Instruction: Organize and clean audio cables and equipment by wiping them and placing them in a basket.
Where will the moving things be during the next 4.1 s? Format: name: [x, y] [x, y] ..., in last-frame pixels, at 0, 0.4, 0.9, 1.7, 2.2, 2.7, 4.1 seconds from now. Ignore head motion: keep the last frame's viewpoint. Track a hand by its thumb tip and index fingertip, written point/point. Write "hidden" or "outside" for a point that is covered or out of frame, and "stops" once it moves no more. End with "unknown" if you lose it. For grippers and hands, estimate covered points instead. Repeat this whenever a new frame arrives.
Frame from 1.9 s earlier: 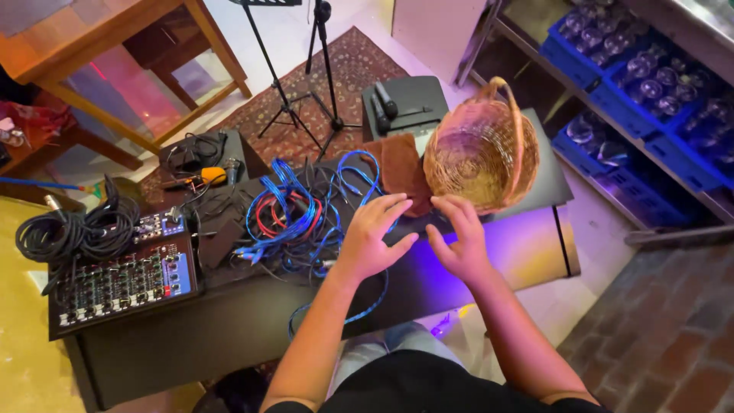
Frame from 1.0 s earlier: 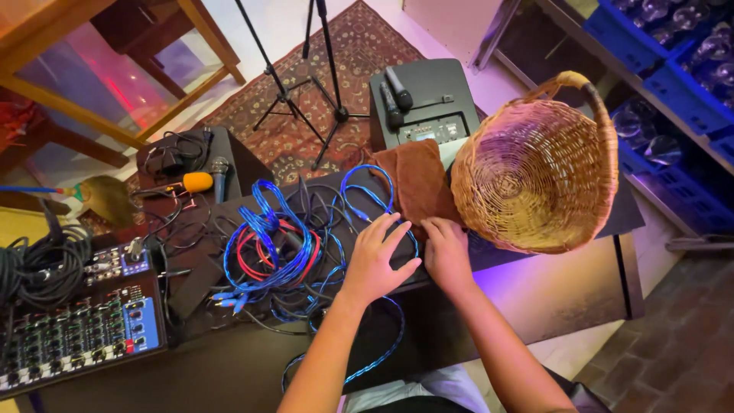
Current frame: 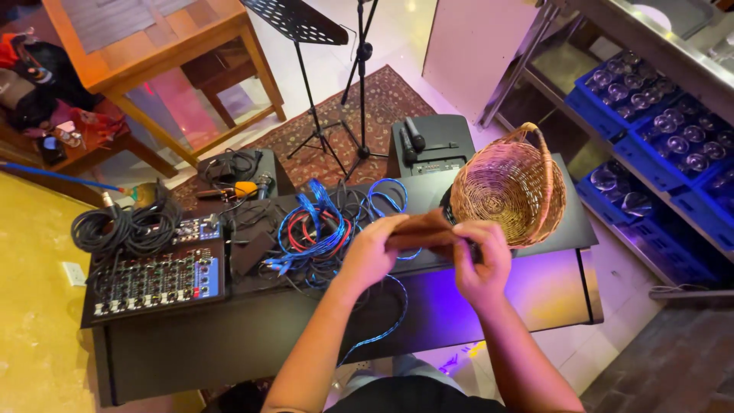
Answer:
brown cleaning cloth: [422, 231] [400, 244] [401, 261] [422, 336] [443, 312] [448, 296] [437, 313]
left hand: [395, 246]/[405, 217] [364, 255]/[372, 229] [339, 270]/[335, 258] [364, 300]/[365, 292] [379, 289]/[373, 282] [381, 280]/[370, 269] [380, 280]/[368, 275]
right hand: [459, 237]/[461, 229] [452, 242]/[452, 232] [468, 264]/[470, 254] [509, 314]/[505, 302] [525, 294]/[525, 287] [529, 286]/[535, 282] [531, 297]/[514, 281]

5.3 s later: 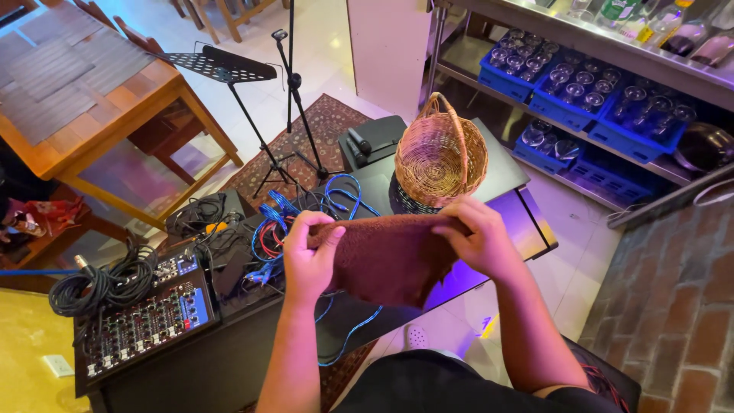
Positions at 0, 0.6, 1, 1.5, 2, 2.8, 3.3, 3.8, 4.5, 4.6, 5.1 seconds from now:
brown cleaning cloth: [388, 257] [404, 226] [405, 234] [413, 235] [420, 235] [391, 237] [373, 233] [405, 216] [397, 210] [397, 211] [381, 216]
left hand: [340, 227]/[329, 224] [329, 214]/[324, 209] [333, 216]/[331, 209] [339, 223]/[338, 212] [341, 218]/[335, 203] [389, 231]/[378, 224] [343, 229]/[349, 227] [387, 226]/[372, 180] [386, 216]/[373, 186] [383, 215]/[369, 186] [364, 227]/[346, 203]
right hand: [437, 229]/[443, 215] [484, 199]/[482, 187] [486, 203]/[487, 189] [495, 214]/[492, 202] [510, 210]/[514, 198] [410, 233]/[401, 213] [403, 235]/[412, 219] [428, 195]/[437, 155] [415, 224]/[408, 178] [414, 222]/[410, 178] [401, 223]/[406, 180]

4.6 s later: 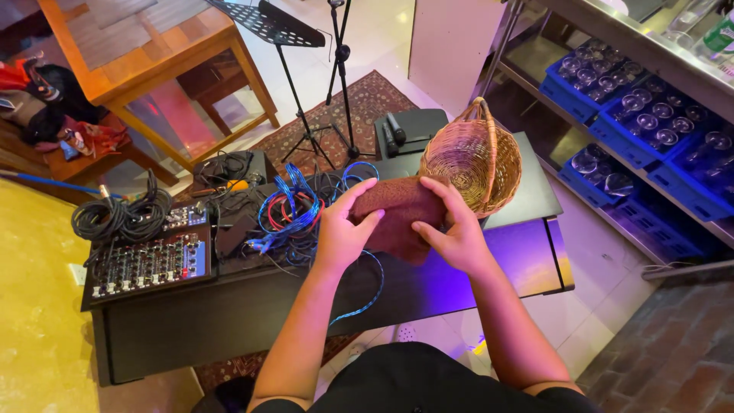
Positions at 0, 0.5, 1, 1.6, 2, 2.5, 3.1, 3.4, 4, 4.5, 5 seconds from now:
brown cleaning cloth: [398, 213] [378, 215] [330, 253] [324, 293] [350, 296] [384, 306] [434, 310] [431, 303] [368, 300] [333, 277] [342, 273]
left hand: [384, 214]/[375, 181] [359, 223]/[345, 195] [315, 257]/[301, 237] [315, 293]/[322, 270] [336, 295]/[344, 278] [373, 306]/[389, 284] [409, 303]/[429, 286] [406, 307]/[426, 277] [350, 300]/[366, 274] [286, 271]/[292, 251] [298, 264]/[303, 244]
right hand: [414, 229]/[419, 182] [399, 227]/[413, 184] [365, 259]/[363, 241] [335, 299]/[336, 273] [351, 314]/[365, 281] [398, 318]/[402, 291] [453, 318]/[449, 292] [442, 319]/[446, 284] [382, 312]/[378, 278] [349, 279]/[338, 254] [353, 281]/[341, 255]

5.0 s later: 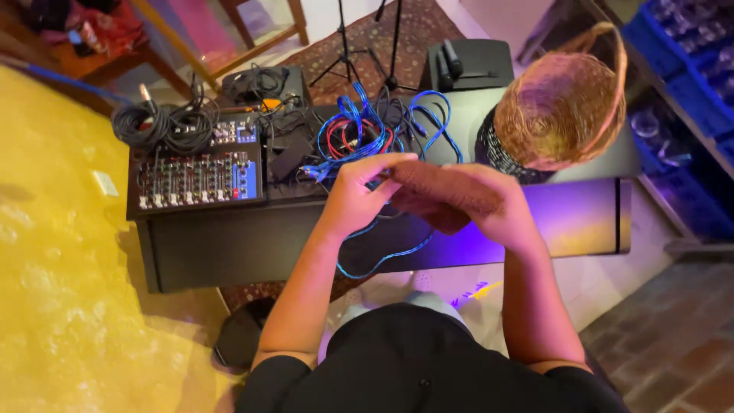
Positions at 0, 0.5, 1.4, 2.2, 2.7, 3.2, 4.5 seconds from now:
brown cleaning cloth: [440, 193] [479, 149] [466, 167] [446, 151] [415, 140] [416, 145] [625, 227]
coiled blue audio cable with blue plugs: [350, 132] [350, 132] [350, 132] [350, 132] [346, 121] [334, 102] [577, 181]
left hand: [401, 177]/[410, 157] [352, 177]/[351, 161] [400, 210]/[392, 188] [414, 183]/[404, 161] [366, 160]/[364, 132] [346, 126]/[336, 110] [570, 231]/[585, 205]
right hand: [451, 202]/[444, 174] [488, 150]/[488, 131] [472, 167]/[471, 146] [453, 150]/[451, 133] [422, 144]/[425, 128] [422, 147]/[426, 131] [583, 230]/[633, 204]

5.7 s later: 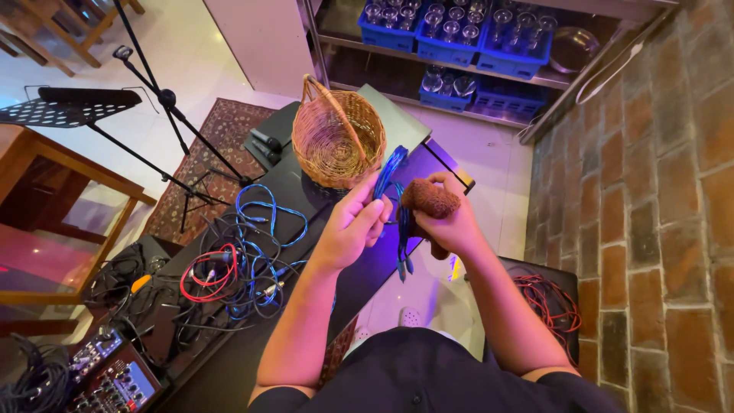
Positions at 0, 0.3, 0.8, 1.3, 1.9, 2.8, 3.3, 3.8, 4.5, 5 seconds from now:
brown cleaning cloth: [429, 204] [448, 198] [400, 205] [497, 170] [471, 171] [444, 185] [472, 182] [466, 197] [434, 206] [428, 208]
coiled blue audio cable with blue plugs: [392, 189] [375, 185] [372, 236] [397, 187] [393, 195] [399, 196] [428, 206] [438, 223] [412, 239] [414, 237]
left hand: [380, 205]/[386, 168] [377, 209]/[377, 167] [391, 221]/[387, 211] [361, 200]/[366, 198] [384, 203]/[380, 190] [388, 204]/[393, 201] [409, 220]/[409, 224] [433, 231]/[431, 232] [419, 206]/[424, 218] [419, 215]/[421, 218]
right hand: [417, 211]/[427, 182] [431, 207]/[441, 178] [398, 212]/[400, 183] [492, 171]/[485, 135] [461, 173]/[496, 148] [437, 190]/[449, 162] [468, 180]/[472, 165] [461, 196]/[469, 177] [439, 248]/[433, 183] [429, 231]/[423, 188]

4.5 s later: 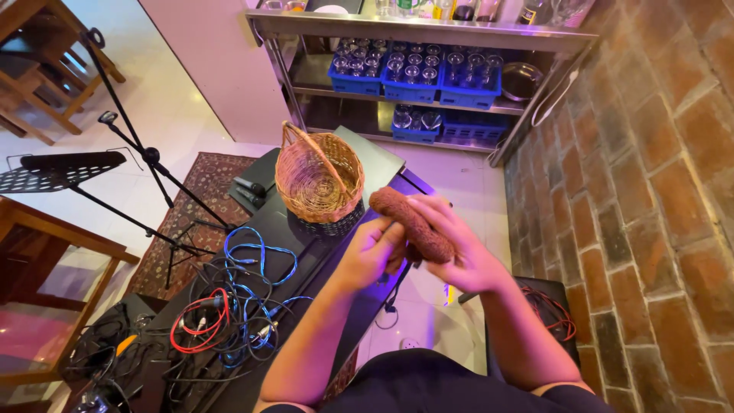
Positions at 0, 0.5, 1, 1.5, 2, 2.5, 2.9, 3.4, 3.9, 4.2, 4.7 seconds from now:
brown cleaning cloth: [413, 226] [409, 229] [428, 218] [440, 232] [458, 250] [488, 252] [480, 264] [478, 241] [476, 234] [499, 227] [645, 200]
coiled blue audio cable with blue plugs: [397, 258] [400, 256] [410, 246] [406, 222] [424, 212] [368, 187] [437, 188] [426, 186] [416, 189] [409, 198] [463, 203]
left hand: [401, 228]/[408, 239] [402, 237]/[404, 239] [406, 251]/[414, 262] [407, 243]/[416, 247] [458, 219]/[461, 209] [397, 183]/[394, 178] [466, 227]/[468, 222] [454, 223]/[457, 207] [450, 220]/[451, 211] [436, 220]/[421, 223] [456, 205]/[447, 241]
right hand: [423, 264]/[409, 204] [413, 250]/[401, 211] [433, 222]/[424, 201] [442, 225]/[433, 212] [445, 251]/[445, 253] [483, 257]/[463, 243] [476, 249]/[463, 247] [487, 239]/[464, 234] [474, 236]/[470, 218] [500, 232]/[493, 200] [682, 215]/outside

